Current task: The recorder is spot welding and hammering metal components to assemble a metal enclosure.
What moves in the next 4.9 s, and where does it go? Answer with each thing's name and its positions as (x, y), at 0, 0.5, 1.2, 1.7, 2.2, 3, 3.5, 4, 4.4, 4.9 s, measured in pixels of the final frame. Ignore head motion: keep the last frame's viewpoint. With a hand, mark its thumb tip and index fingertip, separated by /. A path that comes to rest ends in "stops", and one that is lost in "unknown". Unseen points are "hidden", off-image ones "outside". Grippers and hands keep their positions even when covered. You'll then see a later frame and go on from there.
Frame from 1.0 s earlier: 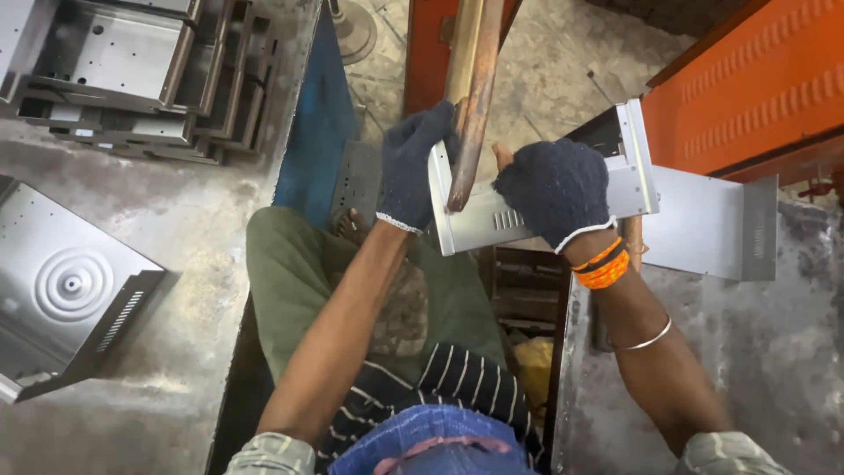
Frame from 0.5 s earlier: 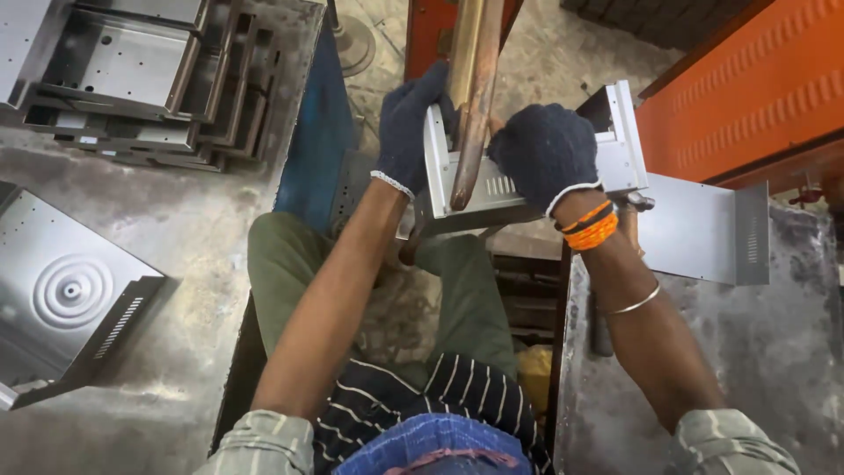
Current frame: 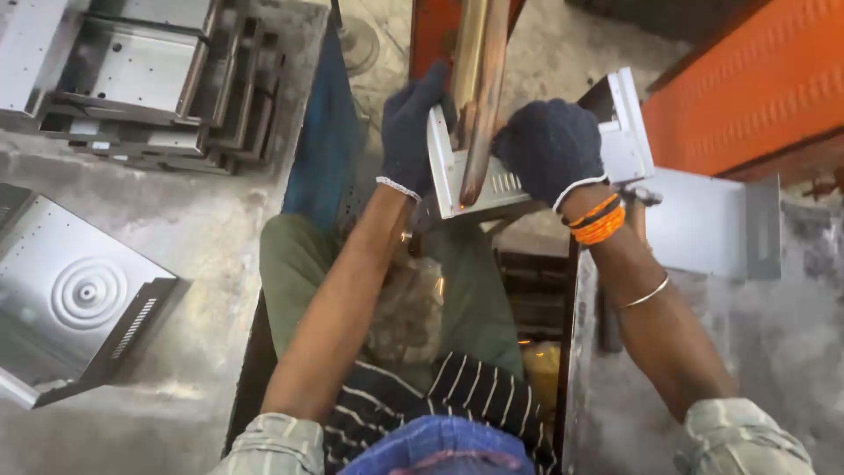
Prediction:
silver sheet-metal enclosure: (541, 161) (534, 190) (476, 263) (370, 243) (367, 168) (365, 160) (371, 147) (383, 130) (386, 121) (386, 139)
left hand: (434, 83)/(444, 118) (417, 102)/(433, 139) (305, 269)/(310, 251) (438, 216)/(414, 223) (439, 150)/(416, 161) (442, 139)/(416, 151) (439, 138)/(423, 146) (456, 108)/(433, 115) (463, 110)/(435, 121) (465, 125)/(437, 135)
right hand: (498, 141)/(517, 150) (487, 165)/(512, 179) (642, 227)/(606, 217) (519, 208)/(500, 190) (494, 141)/(489, 162) (494, 132)/(484, 151) (504, 131)/(496, 142) (510, 101)/(498, 125) (511, 102)/(502, 128) (510, 129)/(499, 144)

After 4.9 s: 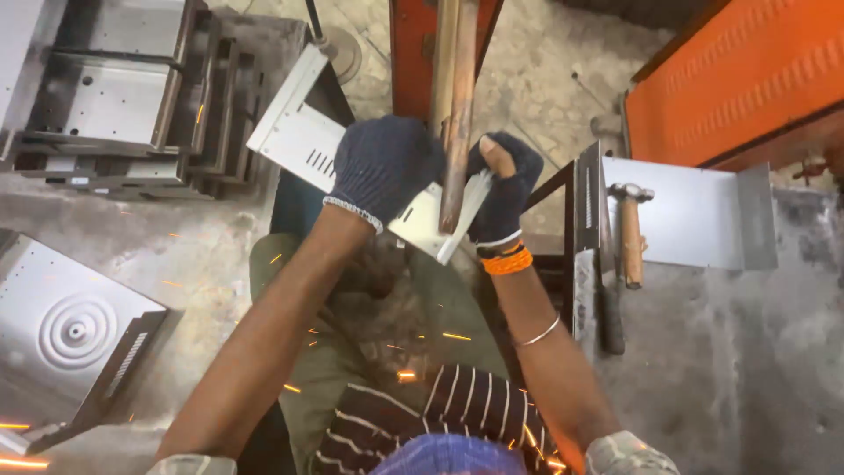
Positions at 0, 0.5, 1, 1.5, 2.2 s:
silver sheet-metal enclosure: (367, 165) (370, 245) (556, 369) (765, 346) (783, 352)
left hand: (444, 145)/(418, 157) (433, 215)/(408, 231) (629, 340)/(584, 378) (770, 413)/(766, 357) (654, 318)/(650, 318)
right hand: (489, 146)/(480, 161) (506, 188)/(479, 197) (716, 313)/(686, 307) outside (703, 301)/(724, 316)

